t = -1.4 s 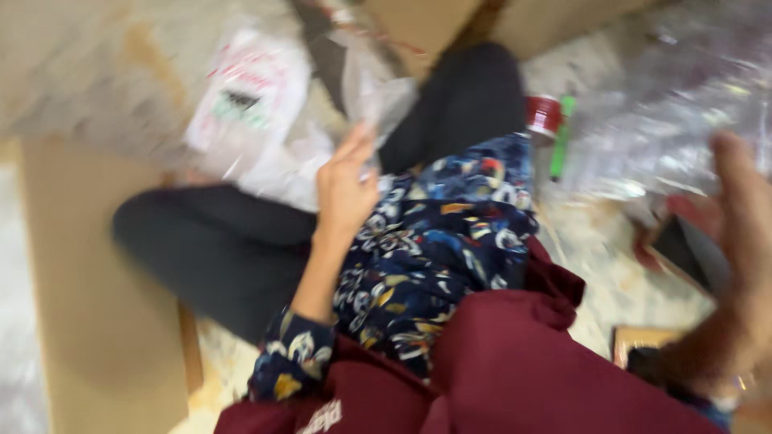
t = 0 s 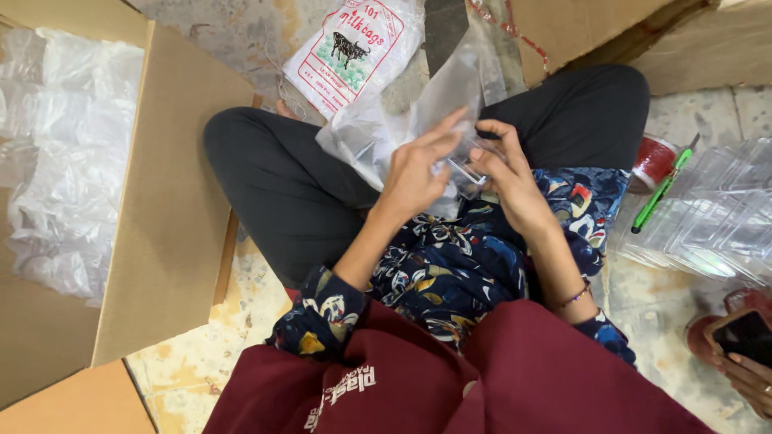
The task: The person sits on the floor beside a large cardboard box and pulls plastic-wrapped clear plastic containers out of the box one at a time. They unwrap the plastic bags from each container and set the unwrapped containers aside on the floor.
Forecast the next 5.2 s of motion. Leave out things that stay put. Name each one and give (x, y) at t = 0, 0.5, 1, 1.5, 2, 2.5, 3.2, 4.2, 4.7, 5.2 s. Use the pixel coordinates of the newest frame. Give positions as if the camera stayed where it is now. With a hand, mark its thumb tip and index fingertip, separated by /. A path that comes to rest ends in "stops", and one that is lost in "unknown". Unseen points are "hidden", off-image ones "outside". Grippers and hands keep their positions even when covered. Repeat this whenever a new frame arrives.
clear plastic container: (468, 163) (466, 156) (462, 146) (458, 136) (460, 164) (471, 148) (460, 150) (453, 151) (457, 88) (446, 59)
thin translucent plastic bag: (456, 94) (440, 65) (439, 110) (512, 64) (465, 88) (428, 104) (434, 83) (440, 95) (451, 66) (436, 47)
thin translucent plastic bag: hidden hidden hidden hidden hidden hidden hidden hidden (314, 153) (407, 140)
bunch of white plastic bags: (374, 147) (383, 140) (405, 161) (398, 168) (403, 163) (364, 124) (368, 138) (371, 147) (416, 165) (358, 134)
left hand: (448, 163)/(464, 131) (459, 167)/(480, 123) (473, 177)/(484, 143) (410, 133)/(405, 110) (424, 119)/(411, 98) (391, 114)/(390, 101) (408, 155)/(441, 108) (416, 143)/(418, 134) (442, 146)/(441, 141) (406, 96)/(406, 87)
right hand: (477, 152)/(481, 126) (461, 150)/(474, 109) (466, 130)/(485, 95) (491, 111)/(476, 113) (475, 127)/(470, 126) (495, 118)/(480, 129) (486, 123)/(482, 127) (479, 118)/(479, 129) (478, 64)/(487, 80) (420, 153)/(423, 131)

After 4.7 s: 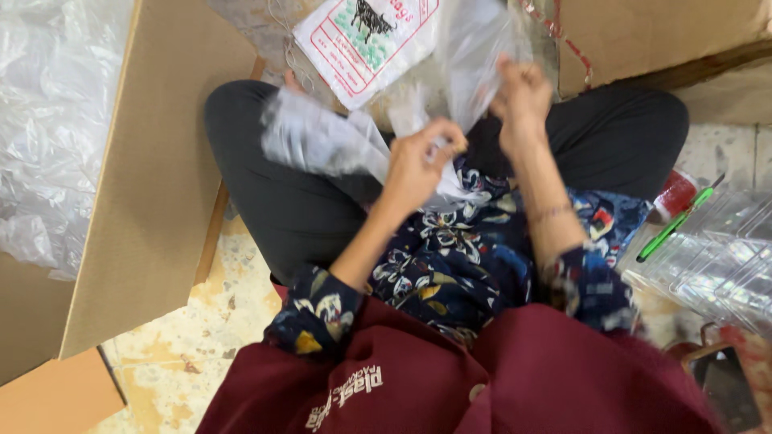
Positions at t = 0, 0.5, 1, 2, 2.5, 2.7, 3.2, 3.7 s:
clear plastic container: (476, 78) (476, 49) stops
thin translucent plastic bag: (476, 54) (474, 38) stops
thin translucent plastic bag: (320, 135) (424, 135) (444, 147) (551, 69) (516, 65) (517, 58) (544, 31) (488, 83)
bunch of white plastic bags: (428, 163) (370, 122) (367, 113) (440, 155) (446, 158) (429, 145) (419, 138) (439, 147)
left hand: (458, 146)/(459, 141) (430, 87)/(430, 75) (432, 104)/(424, 77) (469, 116)/(469, 103) (473, 129)/(476, 107) (458, 130)/(455, 106) (429, 121)/(428, 103) (468, 138)/(466, 111)
right hand: (504, 56)/(510, 74) (437, 153)/(443, 129) (461, 129)/(457, 128) (504, 115)/(510, 122) (491, 125)/(498, 119) (486, 118)/(495, 94) (495, 93)/(492, 85) (484, 121)/(470, 122)

